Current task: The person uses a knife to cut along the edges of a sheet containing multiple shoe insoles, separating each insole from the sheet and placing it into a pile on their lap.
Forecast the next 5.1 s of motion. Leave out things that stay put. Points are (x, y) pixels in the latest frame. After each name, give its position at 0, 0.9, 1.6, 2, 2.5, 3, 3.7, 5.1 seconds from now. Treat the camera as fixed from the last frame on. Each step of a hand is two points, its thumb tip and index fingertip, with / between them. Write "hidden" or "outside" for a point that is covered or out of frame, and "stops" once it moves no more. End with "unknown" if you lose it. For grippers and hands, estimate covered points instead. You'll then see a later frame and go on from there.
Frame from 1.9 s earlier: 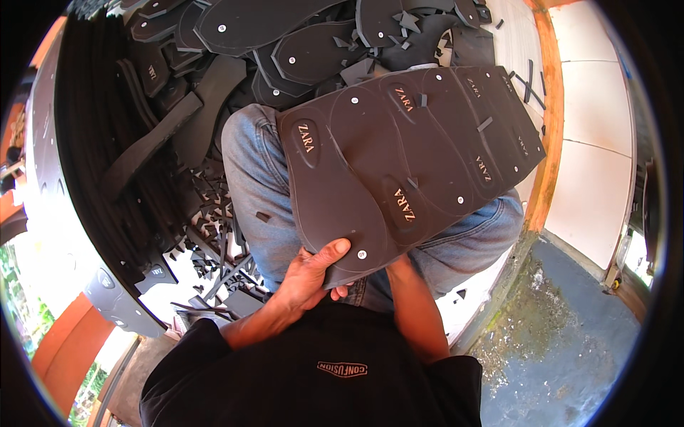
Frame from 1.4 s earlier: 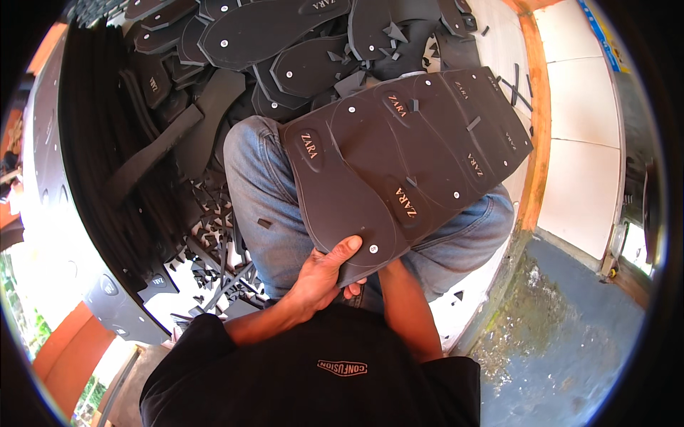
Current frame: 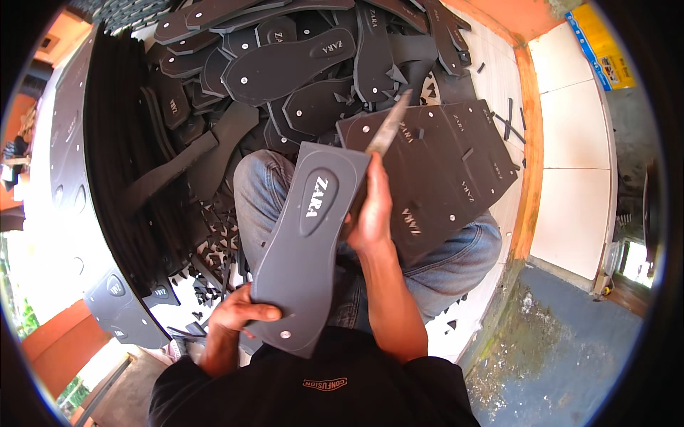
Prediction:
dark ZARA insole: (308, 246) (344, 288) (357, 291) (372, 294) (381, 299) (389, 189) (355, 233) (348, 295)
cutting knife with a worn blade: (385, 133) (392, 284) (402, 290) (408, 265) (415, 225) (511, 233) (413, 275) (402, 213)
left hand: (282, 305)/(293, 288) (336, 220)/(340, 223) (366, 248)/(365, 243) (382, 272)/(380, 267) (391, 283)/(388, 280) (401, 250)/(407, 247) (373, 266)/(370, 266) (379, 244)/(381, 244)
right hand: (379, 155)/(327, 163) (384, 292)/(397, 298) (393, 283)/(401, 293) (402, 265)/(405, 257) (414, 228)/(413, 230) (462, 230)/(458, 232) (405, 271)/(412, 285) (393, 230)/(398, 238)

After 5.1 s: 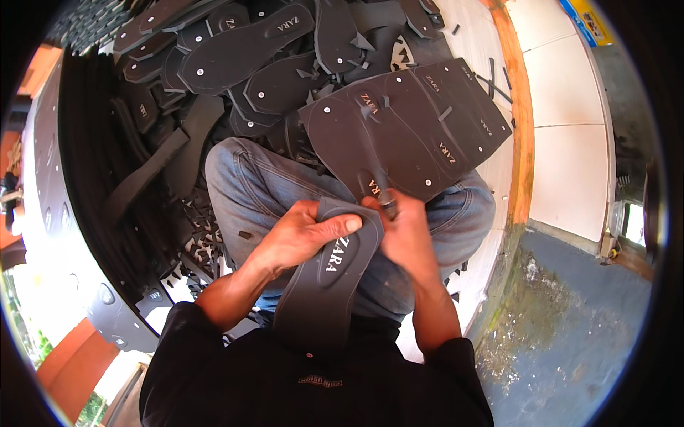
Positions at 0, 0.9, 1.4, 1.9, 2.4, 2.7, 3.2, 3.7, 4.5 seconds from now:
dark foam sheet printed with ZARA insoles: (404, 128) (404, 128) (404, 128) (404, 128) (404, 128) (404, 128) (404, 128) (404, 128) (404, 157)
dark ZARA insole: (328, 278) (334, 170) (336, 173) (328, 210) (319, 219) (318, 227) (317, 230) outside outside
cutting knife with a worn blade: (381, 184) (414, 229) (404, 228) (413, 235) (394, 271) (426, 227) (394, 260) (423, 228) (398, 264)
left hand: (354, 219)/(359, 219) (382, 167)/(388, 186) (380, 173)/(384, 189) (363, 243)/(368, 237) (359, 259)/(361, 243) (354, 274)/(358, 256) (304, 213)/(307, 200) outside (327, 197)/(336, 200)
right hand: (372, 202)/(379, 211) (405, 236)/(413, 255) (399, 232)/(402, 251) (403, 245)/(410, 259) (388, 277)/(395, 284) (388, 256)/(385, 263) (367, 284)/(373, 289) (397, 237)/(389, 242) (382, 289)/(382, 285)

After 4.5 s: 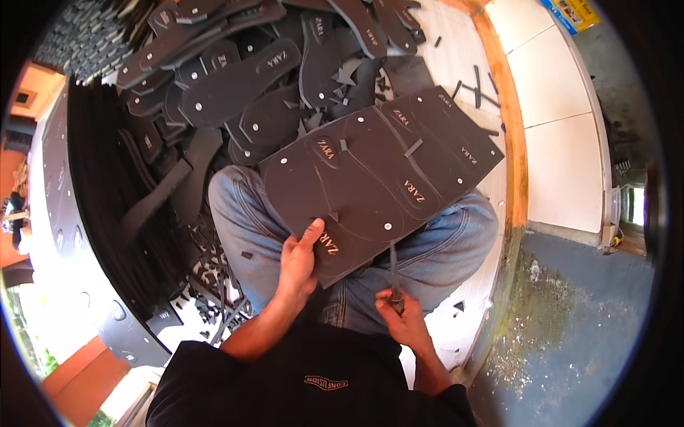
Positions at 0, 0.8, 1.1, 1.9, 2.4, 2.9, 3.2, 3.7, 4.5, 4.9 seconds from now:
dark foam sheet printed with ZARA insoles: (376, 176) (367, 182) (368, 186) (361, 191) (357, 189) (357, 188) (356, 185) (356, 183) (362, 173) (391, 156)
dark ZARA insole: hidden hidden hidden hidden hidden hidden hidden hidden (300, 224) (256, 250)
cutting knife with a worn blade: (394, 278) (394, 283) (385, 295) (371, 285) (365, 277) hidden hidden hidden hidden (314, 143)
left hand: (321, 218)/(330, 220) (312, 226)/(320, 228) (309, 230)/(323, 235) (305, 234)/(320, 243) (307, 235)/(320, 249) (311, 233)/(325, 247) (314, 229)/(327, 243) (314, 229)/(328, 242) (306, 236)/(321, 253) (267, 297)/(282, 296)
right hand: (380, 302)/(380, 299) (385, 310)/(384, 307) (384, 316)/(382, 312) (372, 298)/(375, 300) (363, 280)/(364, 273) (335, 262)/(339, 242) (323, 253)/(329, 235) (326, 243)/(327, 230) (322, 179)/(324, 173) (301, 168)/(297, 183)

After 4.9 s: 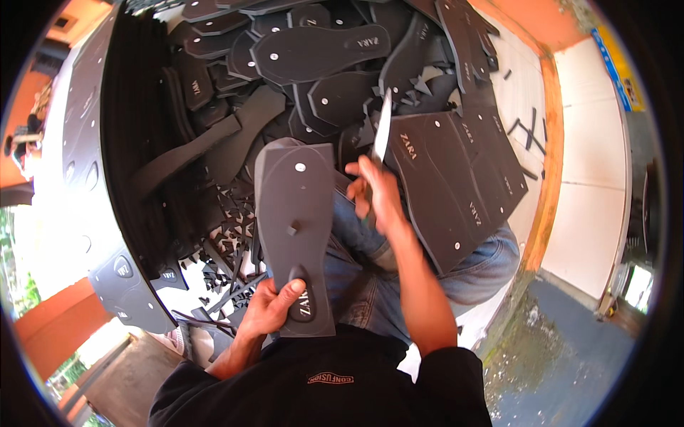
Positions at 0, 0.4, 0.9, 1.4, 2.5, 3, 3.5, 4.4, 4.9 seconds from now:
dark ZARA insole: (296, 235) (340, 277) (351, 288) (366, 294) (384, 213) (362, 231) (339, 261) (377, 274) (368, 215)
cutting knife with a worn blade: (381, 139) (405, 224) (408, 274) (421, 244) (434, 281) (445, 236) (408, 280) (504, 215) (446, 274)
left hand: (299, 287)/(312, 287) (343, 206)/(345, 210) (382, 226)/(376, 232) (408, 246)/(402, 246) (412, 237)/(414, 248) (382, 271)/(384, 276) (347, 189)/(355, 193) (389, 211)/(399, 227) (421, 243)/(418, 250)
right hand: (363, 161)/(351, 175) (371, 250)/(371, 263) (402, 276)/(412, 291) (410, 245)/(418, 245) (426, 286)/(430, 301) (418, 256)/(413, 262) (389, 291)/(395, 300) (461, 233)/(454, 240) (430, 279)/(433, 297)

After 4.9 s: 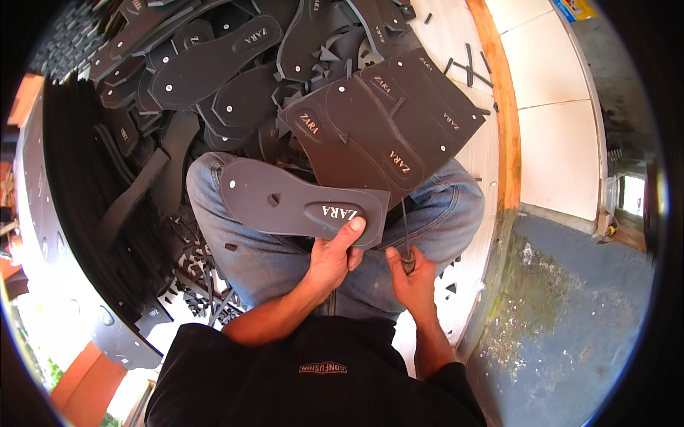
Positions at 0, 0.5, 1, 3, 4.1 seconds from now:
dark ZARA insole: (302, 203) (301, 218) outside (376, 18) (376, 18)
cutting knife with a worn blade: (407, 241) (373, 232) (400, 219) (350, 199) (325, 201)
long shiny knife with a black handle: hidden hidden hidden (269, 176) (322, 183)
left hand: (359, 218)/(362, 225) (348, 251)/(349, 248) (281, 60)/(284, 72) (257, 223)/(253, 216) (282, 231)/(282, 225)
right hand: (390, 251)/(401, 268) (373, 256)/(379, 262) (380, 241)/(387, 252) (362, 222)/(359, 230) (355, 222)/(357, 225)

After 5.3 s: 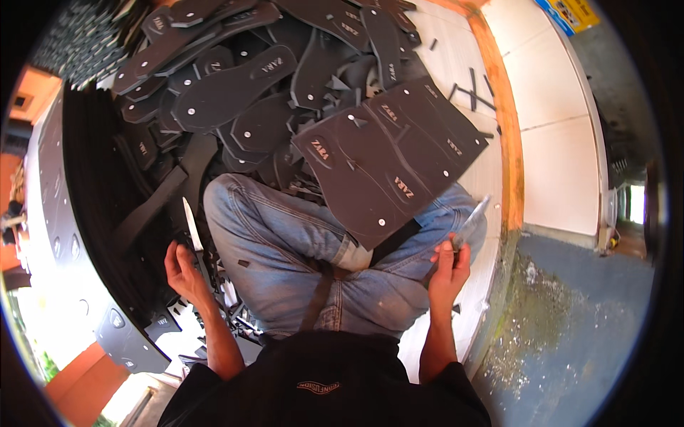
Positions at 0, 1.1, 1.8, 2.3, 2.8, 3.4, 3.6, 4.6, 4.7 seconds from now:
dark foam sheet printed with ZARA insoles: (390, 156) (362, 203) (353, 208) (349, 208) (347, 209) (347, 208) (350, 208) (370, 174) (379, 174)
cutting knife with a worn blade: (468, 226) (386, 301) (371, 303) (366, 295) hidden hidden hidden hidden hidden
left hand: (187, 248)/(182, 241) (319, 260)/(320, 251) (318, 272)/(319, 259) (316, 276)/(317, 262) (314, 277)/(315, 263) (312, 277)/(315, 264) (312, 277)/(317, 264) (320, 274)/(325, 263) (325, 285)/(329, 271)
right hand: (449, 244)/(449, 237) (380, 318)/(380, 315) (367, 314)/(367, 312) (359, 297)/(362, 293) (341, 279)/(342, 260) (338, 261)/(339, 240) (329, 253)/(331, 236) (310, 206)/(315, 199) (306, 202)/(311, 196)

